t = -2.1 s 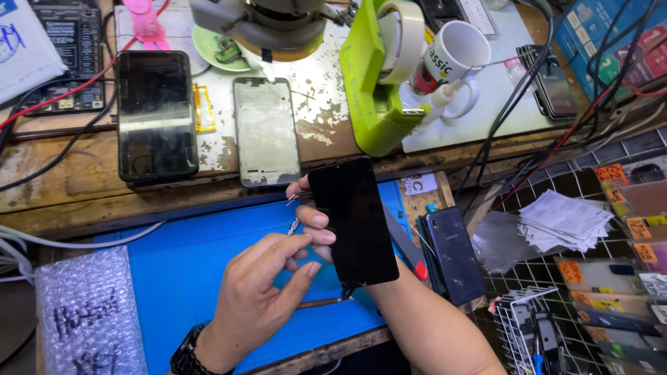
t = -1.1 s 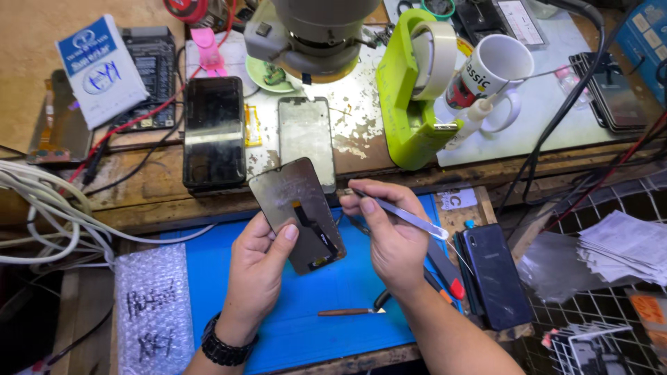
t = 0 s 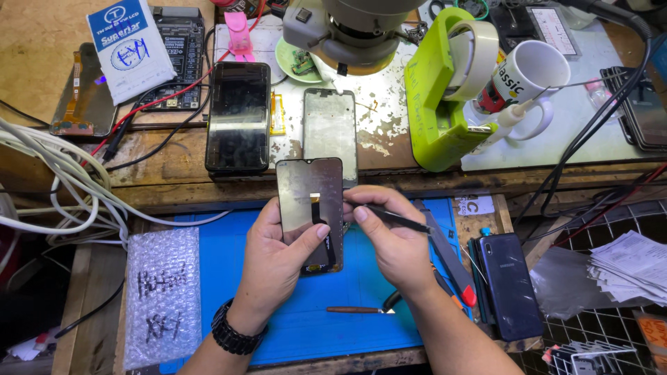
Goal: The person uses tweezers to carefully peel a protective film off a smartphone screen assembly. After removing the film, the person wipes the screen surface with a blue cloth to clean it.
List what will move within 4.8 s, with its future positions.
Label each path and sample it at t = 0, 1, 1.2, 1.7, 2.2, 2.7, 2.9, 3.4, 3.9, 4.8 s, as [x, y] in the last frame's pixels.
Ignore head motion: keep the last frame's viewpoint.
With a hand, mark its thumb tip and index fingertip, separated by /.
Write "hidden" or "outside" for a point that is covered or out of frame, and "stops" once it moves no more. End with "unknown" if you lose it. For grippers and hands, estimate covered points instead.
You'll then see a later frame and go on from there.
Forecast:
dark metal tweezers: [391, 217] [397, 240] [397, 239] [398, 242] stops
left hand: [322, 228]/[314, 196] [312, 223]/[302, 187] [312, 223]/[302, 188] [315, 225]/[303, 190] stops
right hand: [359, 212]/[357, 198] [354, 242]/[355, 229] [356, 239]/[356, 227] [358, 242]/[358, 234] [355, 248]/[355, 242] [359, 250]/[359, 243] [359, 248]/[359, 242] [356, 253]/[358, 246] [360, 246]/[361, 241] [361, 249]/[364, 243]

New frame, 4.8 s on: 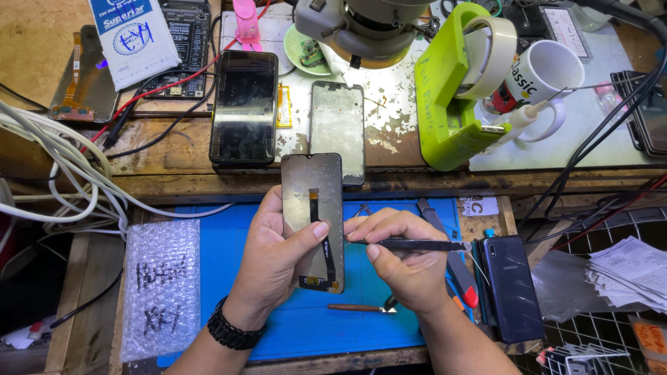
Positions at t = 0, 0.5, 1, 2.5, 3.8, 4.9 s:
phone screen assembly with flex cable: [313, 222] [314, 221] [313, 221] [313, 218] hidden [302, 212]
dark metal tweezers: [409, 245] [408, 243] [409, 242] [383, 239] [382, 237] [391, 231]
right hand: [368, 248]/[371, 242] [369, 243]/[371, 236] [371, 245]/[372, 238] [348, 240]/[347, 239] [348, 236]/[350, 239] [355, 228]/[355, 230]

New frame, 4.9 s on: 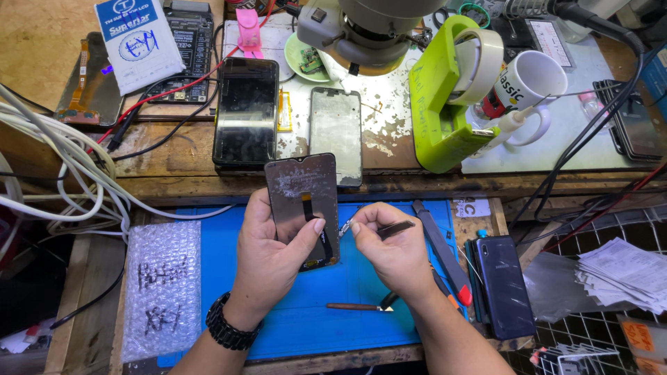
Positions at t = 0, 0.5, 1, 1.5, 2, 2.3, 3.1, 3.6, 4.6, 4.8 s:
phone screen assembly with flex cable: [303, 211] [311, 223] [316, 235] [318, 241] [316, 240] [309, 238] [302, 238] [304, 242] [250, 264] [247, 275]
dark metal tweezers: [388, 230] [541, 272] [569, 334] hidden hidden hidden [363, 371] [354, 344] [331, 273] [329, 265]
left hand: [317, 224]/[299, 191] [320, 232]/[310, 200] [319, 237]/[320, 211] [323, 237]/[327, 216] [323, 233]/[327, 213] [317, 229]/[320, 210] [310, 217]/[308, 206] [310, 224]/[310, 214] [256, 251]/[248, 237] [253, 259]/[244, 246]
right hand: [354, 228]/[353, 230] [505, 243]/[501, 241] [552, 330]/[553, 326] [467, 346]/[476, 346] [438, 360]/[441, 349] outside/[396, 374] outside/[377, 368] outside/[420, 352] [341, 276]/[344, 274] [334, 273]/[337, 263]

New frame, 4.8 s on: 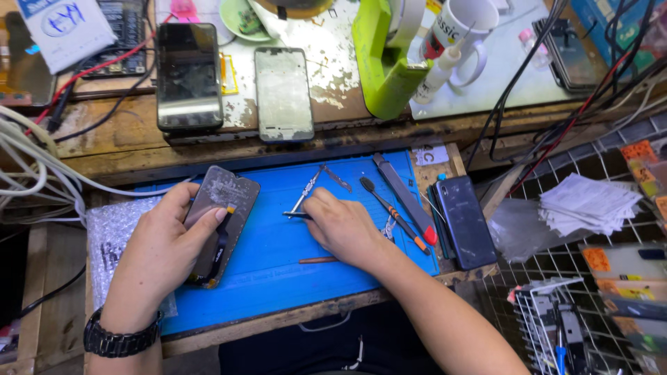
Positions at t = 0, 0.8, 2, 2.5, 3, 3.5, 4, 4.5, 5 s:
phone screen assembly with flex cable: [219, 226] [244, 236] [277, 220] [282, 221] stops
dark metal tweezers: [302, 216] [333, 194] [392, 251] [387, 243] [388, 215] [371, 227] stops
wooden drawer with metal handle: [324, 318] [324, 318] [324, 318] [324, 318] [324, 318] [324, 318] [324, 318] [326, 333] [344, 344]
left hand: [222, 210]/[213, 200] [259, 221]/[243, 208] [286, 243]/[290, 194] [288, 241]/[291, 194] [290, 235]/[290, 191] [288, 234]/[292, 189] [288, 235]/[290, 185] [286, 234]/[287, 185] [302, 238]/[301, 190]
right hand: [308, 221]/[309, 211] [337, 198]/[342, 192] [377, 252]/[377, 236] [376, 252]/[376, 231] [379, 268]/[387, 258] [367, 280]/[369, 257] [354, 263]/[358, 235] [377, 333]/[384, 310] [394, 335]/[398, 314]

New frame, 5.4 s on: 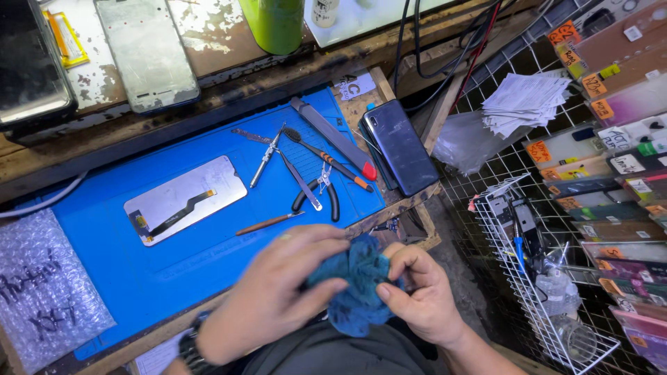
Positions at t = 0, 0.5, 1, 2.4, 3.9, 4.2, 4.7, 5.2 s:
blue cleaning cloth: [354, 283] [361, 287] [368, 289] [356, 276] [354, 273] [355, 272] [365, 264] [373, 264]
small needle-tip squeeze bottle: [325, 9] [325, 9] [325, 9] [382, 37] [332, 219] [337, 158] outside outside
left hand: [343, 291]/[343, 242] [371, 280]/[362, 266] [375, 265]/[368, 250] [392, 56]/[372, 24] [314, 229]/[333, 203] [352, 173]/[340, 144] outside [307, 145]/[296, 116]
right hand: [384, 291]/[395, 275] [384, 290]/[366, 244] [411, 297]/[399, 275] [451, 262]/[415, 249] [421, 243]/[400, 229] [411, 248]/[403, 229] [408, 256]/[408, 231] [399, 265]/[406, 240]

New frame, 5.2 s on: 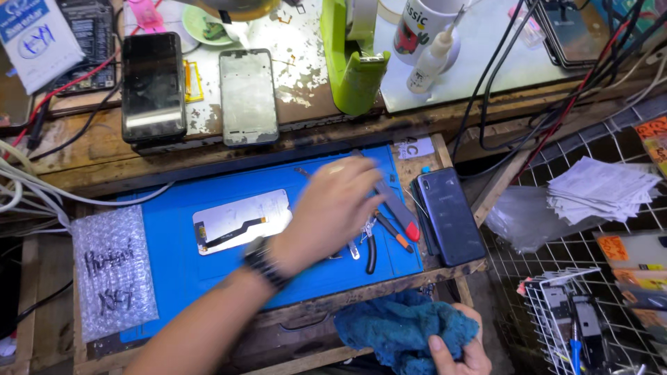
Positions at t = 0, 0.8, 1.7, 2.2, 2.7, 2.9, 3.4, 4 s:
blue cleaning cloth: [404, 328] [328, 269] [316, 260] [320, 268] [312, 256] [316, 267] [317, 265] [316, 251]
left hand: [374, 203]/[370, 177] [228, 251]/[227, 239] [217, 251]/[227, 235] stops
right hand: [434, 338]/[447, 314] [271, 241]/[264, 229] [266, 242]/[266, 237] [267, 248]/[269, 241] [262, 236]/[261, 232] [263, 249]/[262, 245] [264, 246]/[262, 240] [256, 238]/[261, 230]

